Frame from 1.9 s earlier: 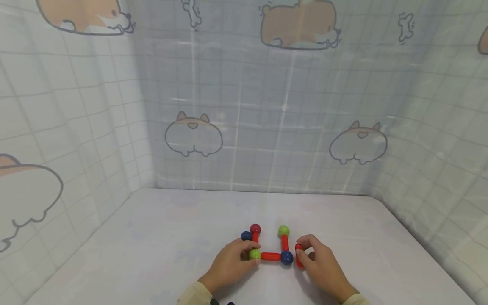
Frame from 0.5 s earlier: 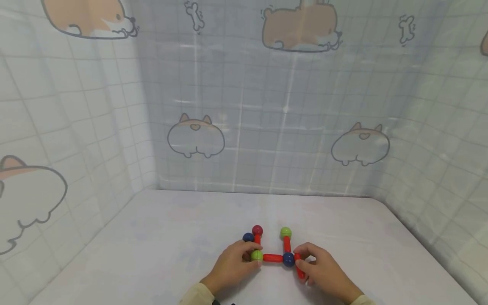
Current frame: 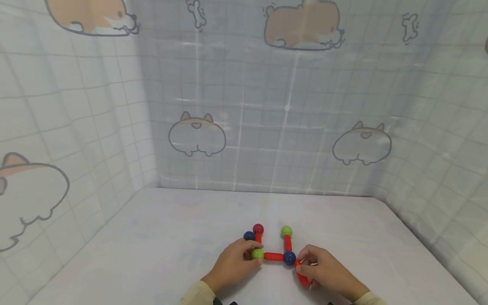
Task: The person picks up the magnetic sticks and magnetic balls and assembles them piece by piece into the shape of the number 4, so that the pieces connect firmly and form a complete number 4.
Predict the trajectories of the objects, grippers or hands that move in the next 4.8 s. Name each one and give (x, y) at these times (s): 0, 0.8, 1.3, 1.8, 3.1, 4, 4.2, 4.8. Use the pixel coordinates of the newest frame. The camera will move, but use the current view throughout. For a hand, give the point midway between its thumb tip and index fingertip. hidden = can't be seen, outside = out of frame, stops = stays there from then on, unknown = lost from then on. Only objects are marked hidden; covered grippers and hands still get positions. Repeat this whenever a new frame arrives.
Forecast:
left hand: (257, 258) (257, 258) (257, 258) (257, 258) (257, 254) (240, 236) (241, 235) (243, 240)
right hand: (290, 267) (285, 269) (285, 269) (285, 268) (281, 258) stops

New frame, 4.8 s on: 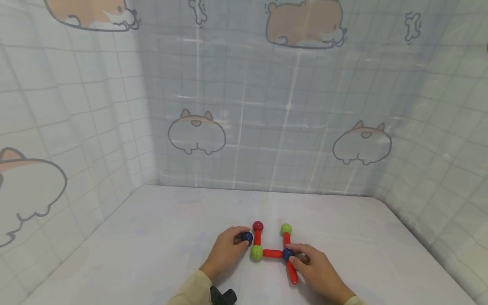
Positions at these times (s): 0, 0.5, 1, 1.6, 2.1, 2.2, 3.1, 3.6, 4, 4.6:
dark blue magnetic ball: (247, 237) (245, 236) (252, 236) (271, 254) (280, 268) (279, 270) (289, 287) stops
left hand: (242, 238) (240, 235) (251, 235) (269, 254) (276, 269) (276, 272) (287, 290) (291, 291) stops

